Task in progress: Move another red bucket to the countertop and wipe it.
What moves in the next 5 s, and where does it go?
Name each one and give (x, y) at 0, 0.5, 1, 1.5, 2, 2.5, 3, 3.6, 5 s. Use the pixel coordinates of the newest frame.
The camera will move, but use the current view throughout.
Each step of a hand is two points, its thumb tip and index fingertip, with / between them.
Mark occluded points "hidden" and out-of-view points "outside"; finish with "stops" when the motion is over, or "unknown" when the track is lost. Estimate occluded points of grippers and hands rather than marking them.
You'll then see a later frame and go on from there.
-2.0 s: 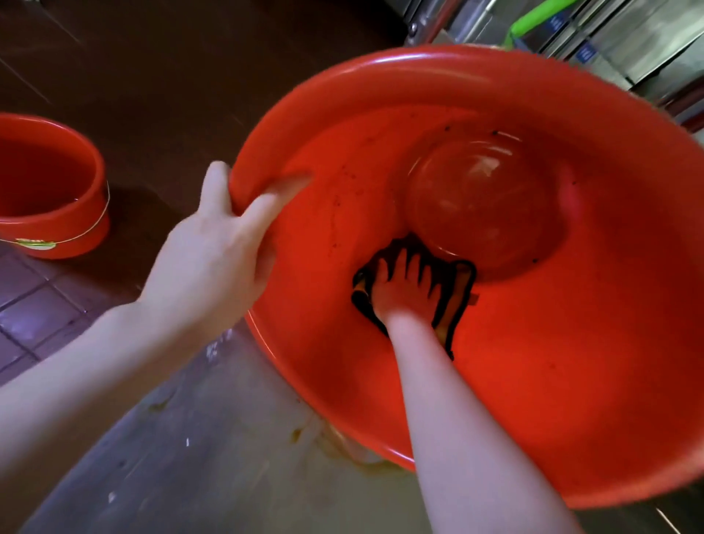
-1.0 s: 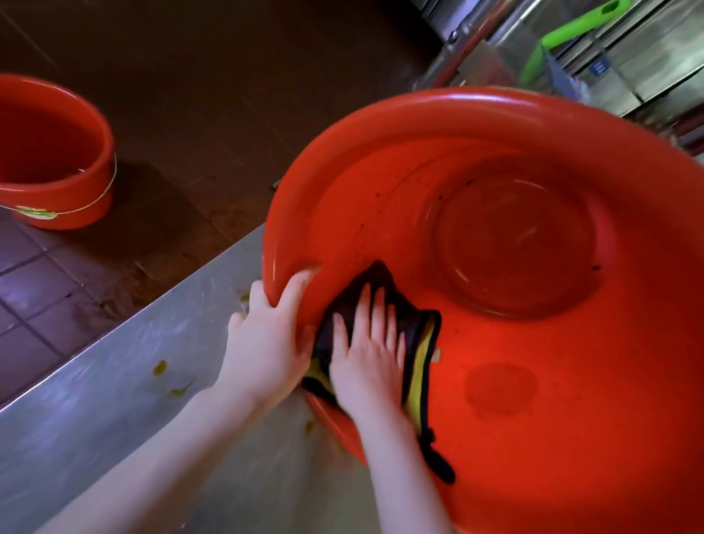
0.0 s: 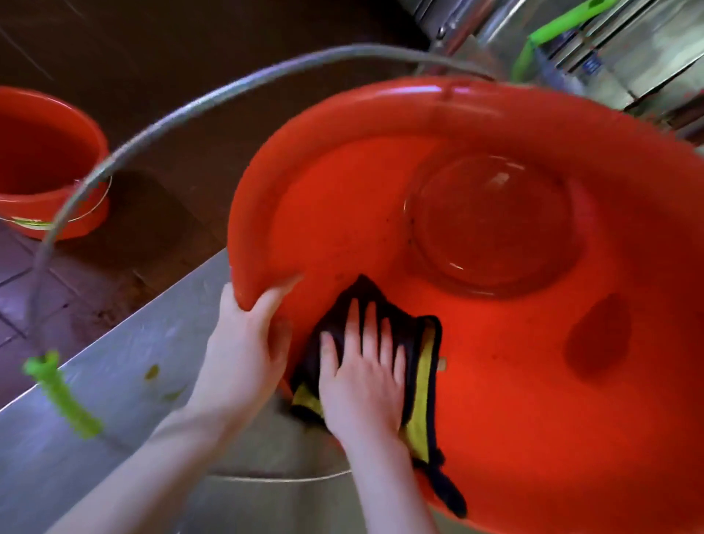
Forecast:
red bucket with green handle grip: (489, 286) (489, 281) (479, 266) (488, 281) (504, 292) (503, 290) (498, 262) (467, 255) (527, 308)
dark gray and yellow cloth: (372, 369) (388, 333) (409, 286) (417, 342) (438, 315) (401, 328) (422, 291) (352, 347) (452, 325)
left hand: (278, 322)/(299, 271) (292, 321)/(310, 272) (286, 337)/(299, 286) (262, 298)/(298, 237) (305, 333)/(324, 281) (307, 338)/(324, 284) (291, 249)/(320, 199) (278, 315)/(290, 260) (336, 349)/(353, 282)
right hand: (326, 337)/(357, 302) (353, 302)/(381, 275) (378, 256)/(399, 245) (380, 308)/(405, 285) (407, 283)/(428, 275) (371, 293)/(398, 271) (393, 259)/(413, 249) (314, 312)/(344, 283) (422, 291)/(441, 278)

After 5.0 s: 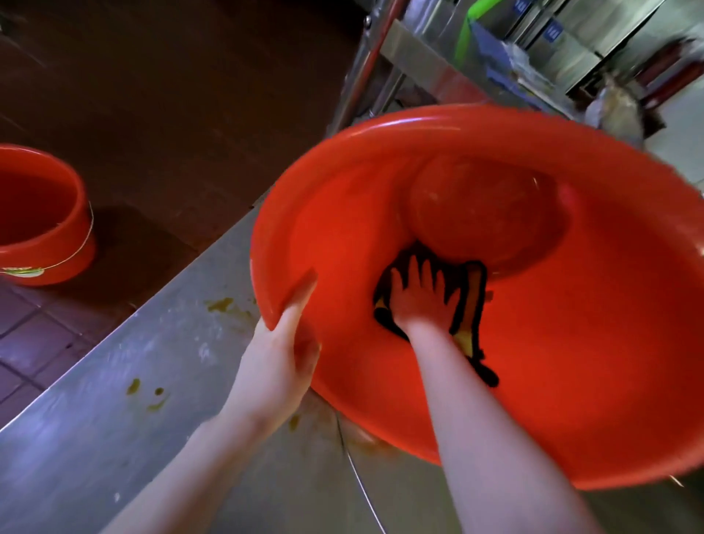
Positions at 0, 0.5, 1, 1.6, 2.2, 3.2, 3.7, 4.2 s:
red bucket with green handle grip: (484, 270) (470, 274) (469, 254) (448, 224) (510, 209) (567, 267) (530, 245) (480, 201)
dark gray and yellow cloth: (432, 303) (391, 318) (429, 286) (392, 292) (305, 238) (339, 291) (321, 168) (307, 104)
left hand: (312, 339)/(313, 271) (318, 365)/(314, 286) (275, 268)/(313, 198) (279, 341)/(279, 255) (260, 296)/(279, 135) (283, 264)/(396, 50) (254, 282)/(361, 44) (216, 256)/(294, 42)
right hand: (397, 274)/(417, 259) (355, 297)/(373, 266) (389, 267)/(406, 246) (349, 269)/(362, 247) (273, 202)/(310, 160) (326, 301)/(332, 261) (288, 167)/(328, 131) (239, 90)/(309, 25)

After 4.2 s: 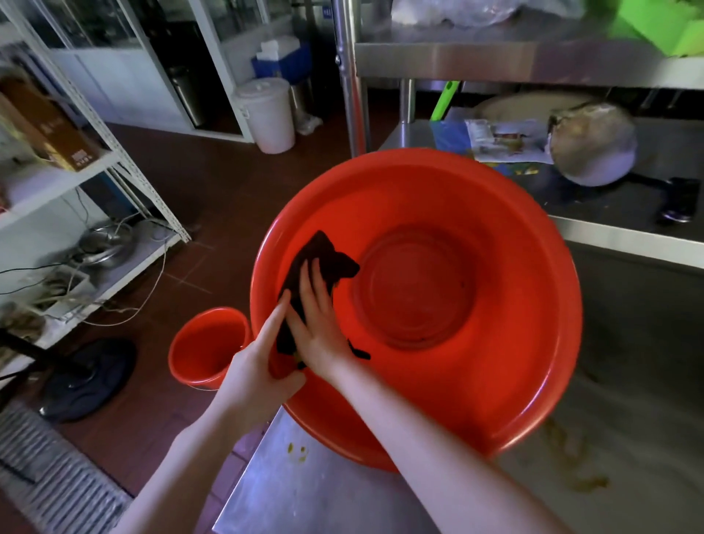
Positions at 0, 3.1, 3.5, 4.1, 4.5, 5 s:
red bucket with green handle grip: (416, 303) (412, 270) (415, 272) (416, 269) (410, 267) (408, 267)
dark gray and yellow cloth: (313, 292) (365, 308) (470, 314) (401, 248) (421, 312) (421, 307)
left hand: (294, 377)/(292, 292) (307, 249)/(328, 199) (309, 261)/(328, 208) (309, 266)/(329, 212) (304, 262)/(316, 210) (307, 261)/(322, 208)
right hand: (284, 303)/(304, 260) (362, 306)/(353, 288) (451, 316)/(456, 310) (391, 277)/(368, 260) (413, 340)/(401, 336) (416, 344)/(387, 336)

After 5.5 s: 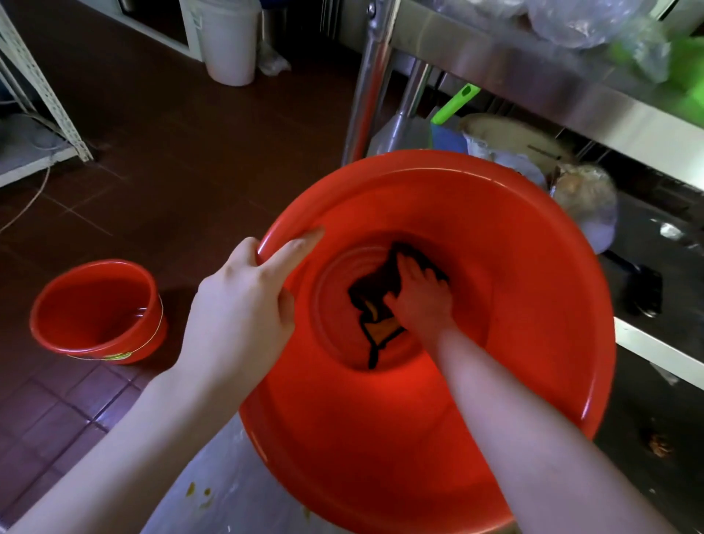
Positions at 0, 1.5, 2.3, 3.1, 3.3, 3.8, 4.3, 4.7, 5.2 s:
red bucket with green handle grip: (412, 336) (431, 334) (442, 338) (428, 347) (417, 340) (363, 383) (381, 448) (359, 464) (357, 468)
dark gray and yellow cloth: (391, 295) (352, 318) (359, 309) (443, 338) (497, 354) (590, 493) outside outside (359, 378)
left hand: (272, 291)/(314, 226) (303, 279)/(348, 225) (309, 277)/(353, 224) (293, 305)/(335, 233) (297, 321)/(320, 245) (290, 391)/(271, 340) outside/(434, 455) (369, 420)/(387, 335) (257, 311)/(274, 272)
right hand: (387, 297)/(403, 254) (346, 350)/(323, 310) (344, 346)/(331, 290) (447, 354)/(411, 305) (494, 372)/(476, 302) (577, 485)/(595, 409) outside/(584, 487) (532, 516)/(567, 422) (289, 341)/(367, 276)

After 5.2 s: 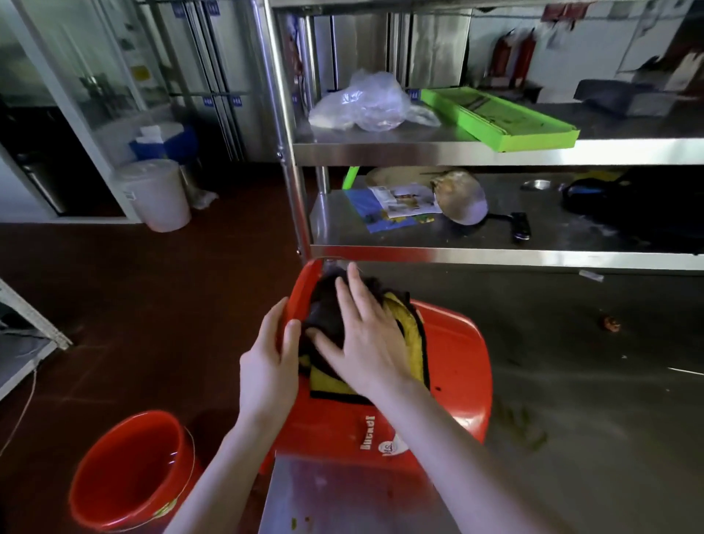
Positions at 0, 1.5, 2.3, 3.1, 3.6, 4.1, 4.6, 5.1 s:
red bucket with green handle grip: (380, 374) (374, 365) (386, 345) (379, 338) (374, 349) (374, 349) (379, 331) (374, 347)
dark gray and yellow cloth: (361, 336) (447, 331) (425, 310) (464, 315) (363, 318) (370, 317) (395, 298) (346, 310)
left hand: (292, 317)/(291, 296) (295, 282)/(287, 266) (317, 304)/(308, 271) (314, 272)/(311, 254) (298, 263)/(295, 252) (300, 256)/(295, 249) (303, 320)/(297, 305) (296, 275)/(292, 267)
right hand: (314, 328)/(340, 283) (410, 309)/(417, 287) (387, 294)/(395, 270) (430, 295)/(436, 274) (322, 320)/(324, 280) (326, 312)/(331, 277) (358, 287)/(365, 261) (299, 305)/(296, 273)

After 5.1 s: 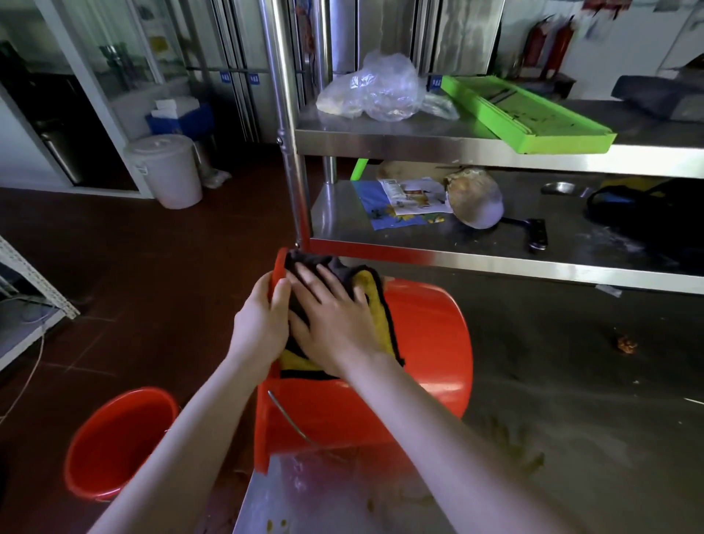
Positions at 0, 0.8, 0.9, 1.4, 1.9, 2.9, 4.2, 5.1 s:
red bucket with green handle grip: (363, 358) (355, 365) (355, 365) (367, 364) (350, 368) (328, 396) (324, 387) (330, 373)
dark gray and yellow cloth: (336, 317) (334, 315) (340, 313) (383, 321) (442, 333) (309, 347) (406, 343) (357, 332)
left hand: (284, 275)/(283, 264) (307, 316)/(264, 267) (304, 339)/(264, 285) (311, 322)/(294, 259) (272, 307)/(252, 274) (262, 283)/(260, 270) (250, 288)/(254, 271) (254, 305)/(245, 277)
right hand: (284, 309)/(285, 273) (282, 304)/(289, 267) (292, 300)/(300, 267) (341, 308)/(345, 273) (412, 312)/(417, 287) (247, 344)/(259, 303) (362, 315)/(374, 292) (307, 319)/(318, 286)

